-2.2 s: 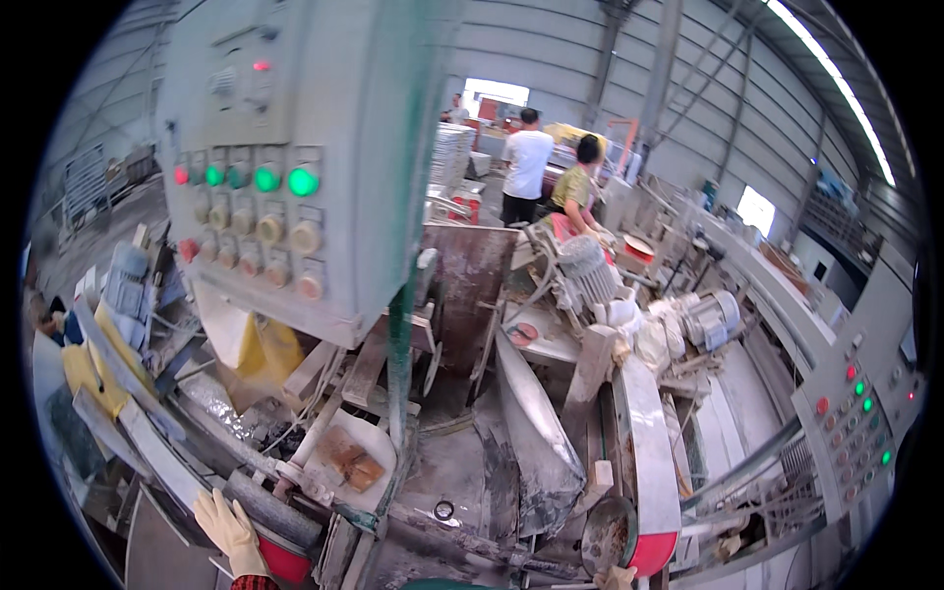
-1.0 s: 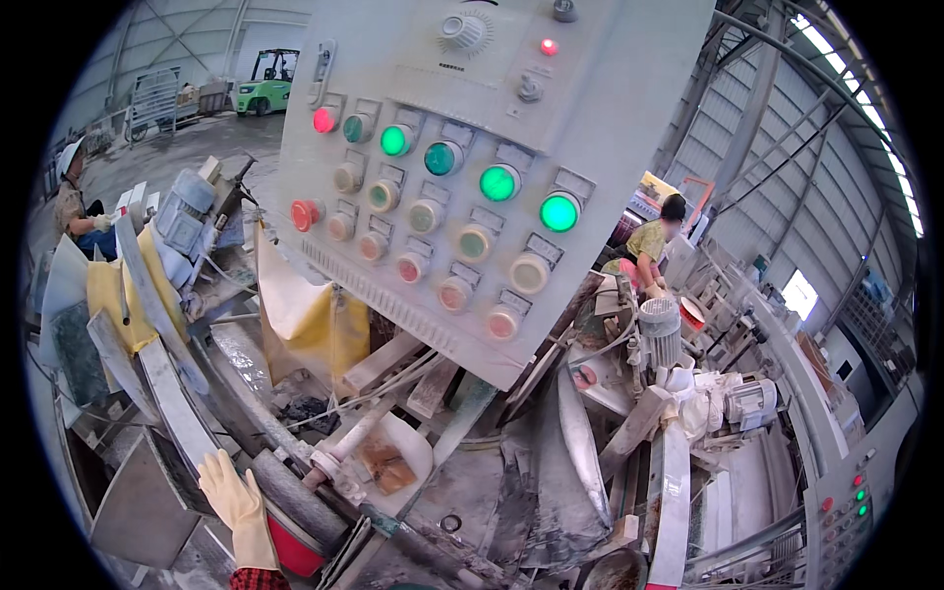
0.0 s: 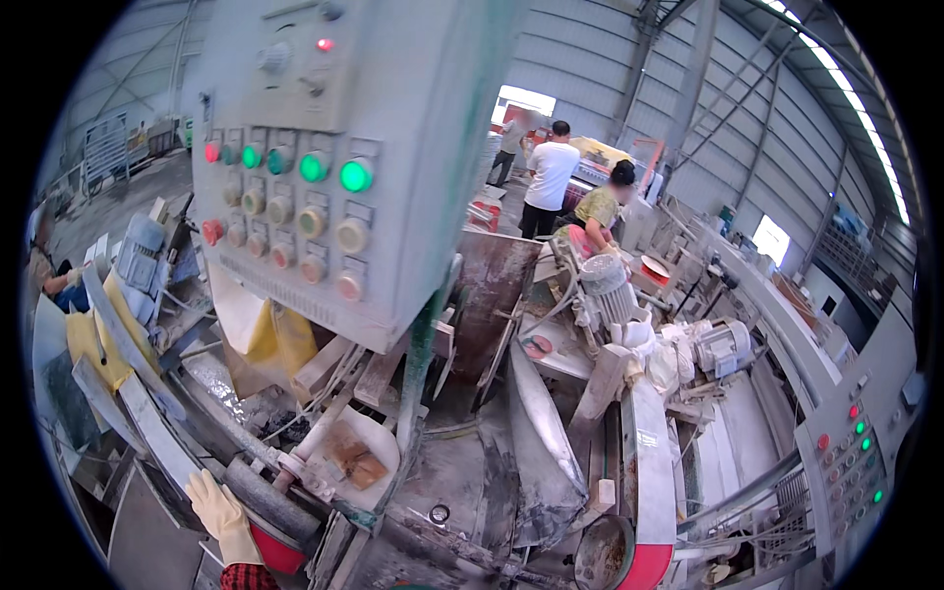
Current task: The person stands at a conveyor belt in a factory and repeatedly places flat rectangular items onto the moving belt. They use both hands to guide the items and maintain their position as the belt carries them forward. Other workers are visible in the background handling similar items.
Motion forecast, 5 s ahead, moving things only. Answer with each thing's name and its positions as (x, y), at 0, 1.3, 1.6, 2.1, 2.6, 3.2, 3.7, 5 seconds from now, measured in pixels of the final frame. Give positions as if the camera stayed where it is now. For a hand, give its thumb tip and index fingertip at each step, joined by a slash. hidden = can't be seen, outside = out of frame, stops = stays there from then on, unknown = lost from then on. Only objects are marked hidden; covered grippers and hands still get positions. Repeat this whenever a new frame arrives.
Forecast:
small white marble tile: hidden (563, 528) (634, 555) (643, 557) (644, 546) hidden hidden hidden
left hand: (222, 491)/(202, 474) (551, 578)/(568, 544) (467, 549)/(467, 524) (368, 583)/(376, 566) (398, 576)/(411, 562) (331, 514)/(332, 507) (250, 505)/(228, 486) (266, 519)/(241, 497)
right hand: (573, 575)/(572, 572) (541, 547)/(554, 529) (624, 563)/(653, 556) (638, 563)/(659, 558) (638, 547)/(659, 551) (626, 569)/(643, 571) outside outside/(627, 581)

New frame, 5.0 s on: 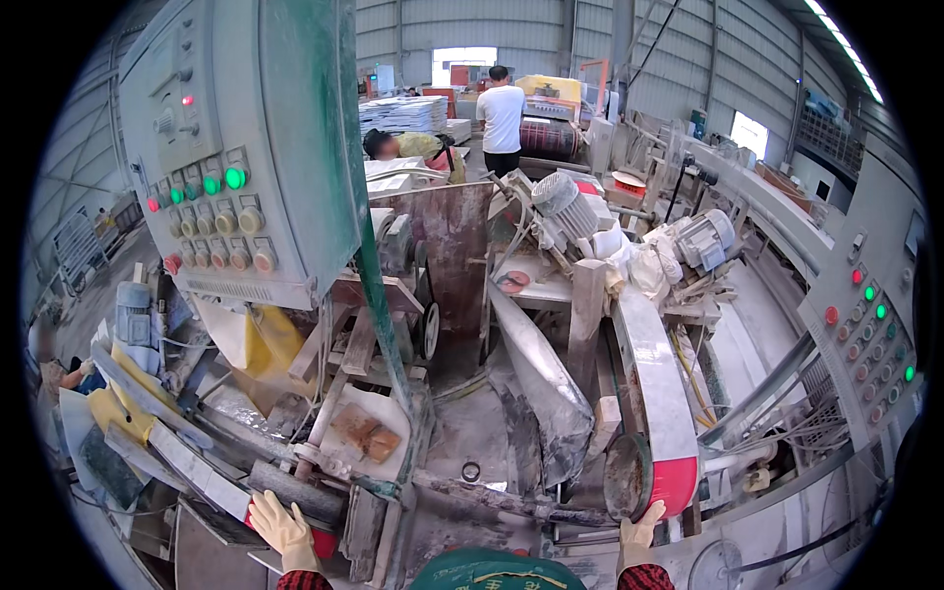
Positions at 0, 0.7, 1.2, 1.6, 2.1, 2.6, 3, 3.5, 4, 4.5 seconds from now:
small white marble tile: hidden hidden hidden hidden hidden (262, 509) (273, 519) (506, 477) (650, 474) (670, 451)
left hand: (292, 509)/(265, 493) (301, 514)/(272, 497) (310, 518)/(279, 500) (295, 507)/(269, 490) (252, 498)/(224, 491) (276, 513)/(244, 498) (295, 524)/(262, 502) (520, 501)/(504, 456) (515, 515)/(521, 474) (425, 517)/(412, 505)
right hand: (631, 521)/(661, 502) (624, 520)/(662, 500) (625, 520)/(664, 498) (625, 519)/(663, 496) (634, 514)/(669, 492) (629, 514)/(664, 491) (628, 514)/(661, 489) (594, 495)/(607, 478) (655, 478)/(671, 469) (674, 450)/(687, 446)

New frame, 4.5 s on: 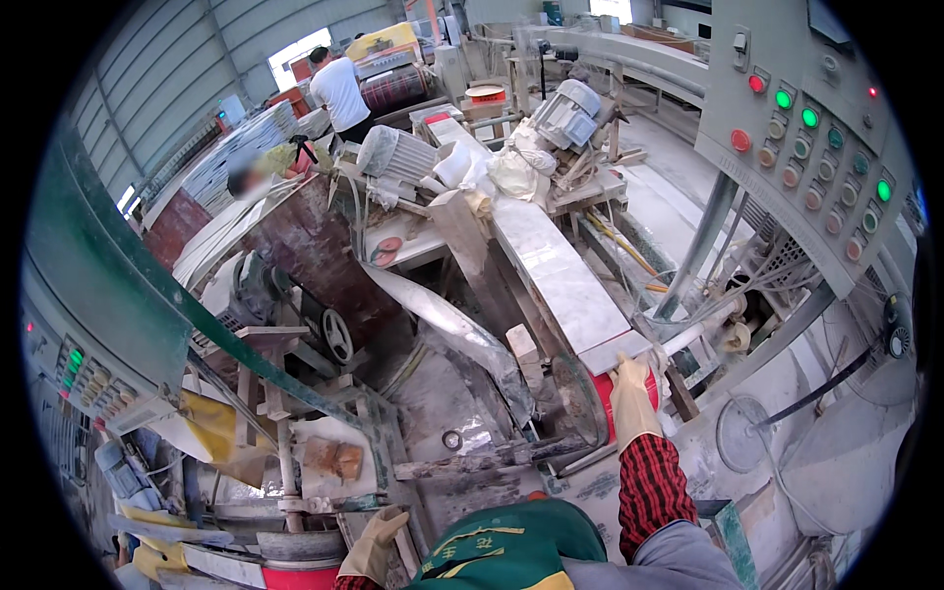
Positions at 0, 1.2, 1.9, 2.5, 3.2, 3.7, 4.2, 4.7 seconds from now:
small white marble tile: hidden hidden (258, 569) (309, 556) (611, 390) (613, 365) (620, 365) hidden
left hand: (408, 516)/(397, 507) (275, 543)/(249, 542) (266, 565)/(246, 566) (326, 553)/(301, 546) (517, 483)/(526, 448) (384, 542)/(373, 529) (341, 508)/(338, 499) (275, 568)/(255, 568)
right hand: (618, 351)/(633, 339) (622, 399)/(639, 384) (595, 421)/(615, 382) (573, 427)/(595, 393) (617, 400)/(639, 379) (620, 374)/(649, 361) (618, 382)/(645, 366) (601, 422)/(627, 387)

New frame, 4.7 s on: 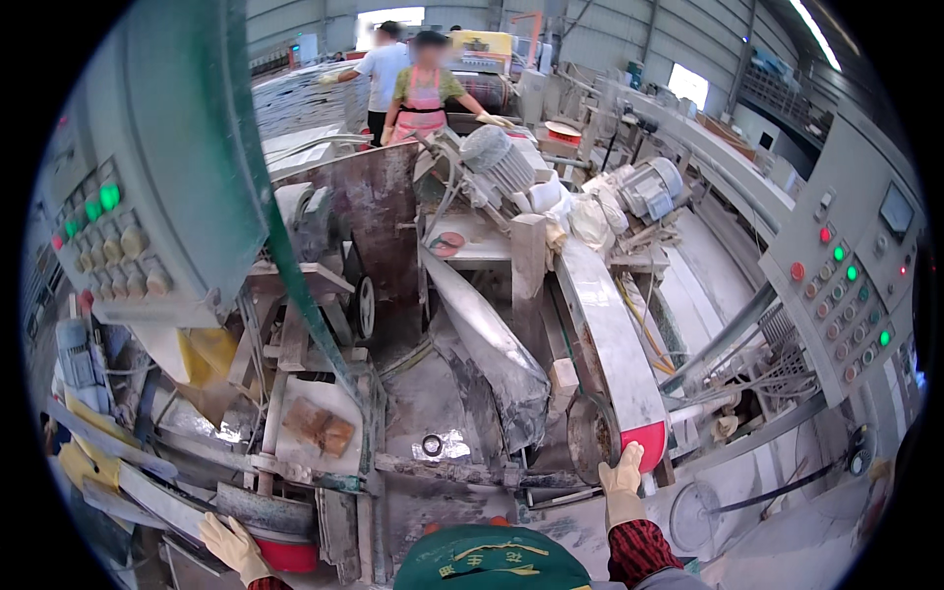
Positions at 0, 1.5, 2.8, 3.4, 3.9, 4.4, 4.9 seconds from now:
small white marble tile: hidden hidden (227, 526) (315, 505) (552, 450) (629, 422) (636, 421)
left hand: (228, 521)/(205, 514) (256, 525)/(232, 515) (249, 527)/(218, 521) (341, 512)/(311, 495) (549, 500)/(556, 450) (397, 491)/(387, 469) (378, 497)/(364, 480)
right hand: (605, 467)/(636, 443) (603, 473)/(636, 442) (603, 466)/(633, 436) (595, 459)/(627, 435) (558, 462)/(572, 435) (633, 429)/(656, 426) (636, 426)/(657, 431)

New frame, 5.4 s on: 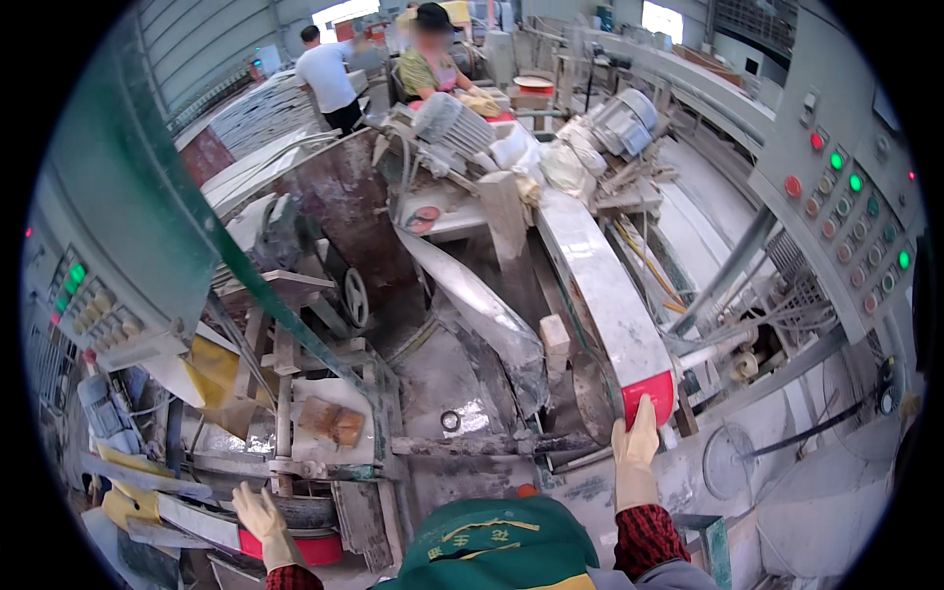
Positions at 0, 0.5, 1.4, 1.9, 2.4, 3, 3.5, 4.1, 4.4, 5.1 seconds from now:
small white marble tile: hidden hidden hidden hidden hidden (265, 535) (493, 411) (640, 372) (639, 368) hidden
left hand: (263, 494)/(243, 486) (265, 520)/(247, 516) (277, 525)/(254, 518) (281, 525)/(256, 519) (250, 524)/(224, 525) (289, 536)/(259, 527) (496, 462)/(493, 419) (346, 476)/(331, 461) (320, 486)/(308, 478) (278, 492)/(267, 483)
right hand: (626, 422)/(650, 394) (620, 434)/(648, 397) (616, 431)/(644, 391) (610, 434)/(638, 392) (617, 425)/(643, 388) (600, 423)/(626, 394) (485, 436)/(490, 410) (640, 378)/(666, 366) (640, 372)/(664, 365) (643, 389)/(669, 377)

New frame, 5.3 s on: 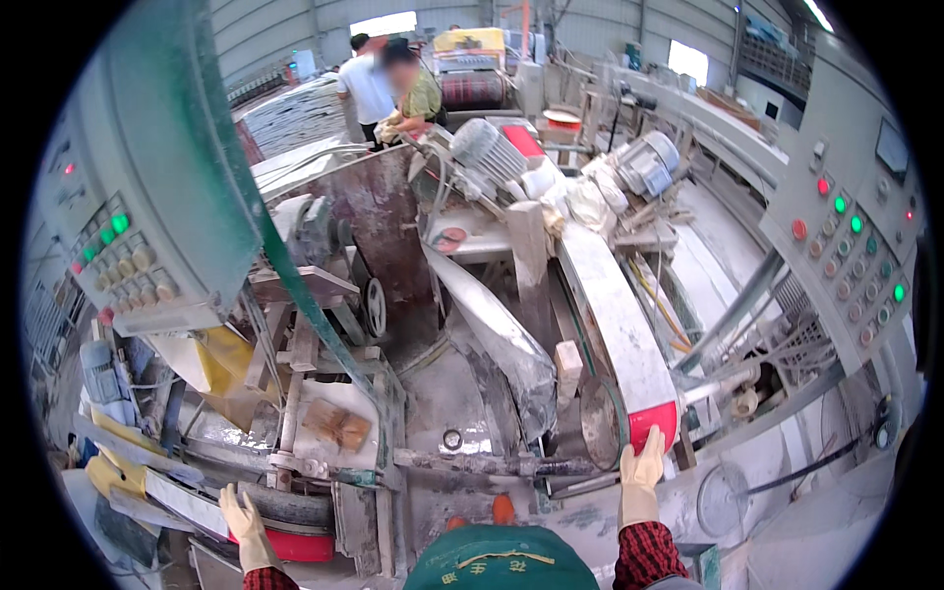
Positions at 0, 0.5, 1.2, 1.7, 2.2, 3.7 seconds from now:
left hand: (243, 496)/(229, 487) (261, 515)/(241, 507) (270, 518)/(247, 507) (278, 521)/(252, 509) (281, 521)/(254, 509) (303, 490)/(274, 472)
right hand: (634, 447)/(659, 424) (613, 445)/(646, 415) (614, 453)/(640, 418) (614, 453)/(637, 418) (610, 454)/(636, 418) (538, 446)/(544, 429)

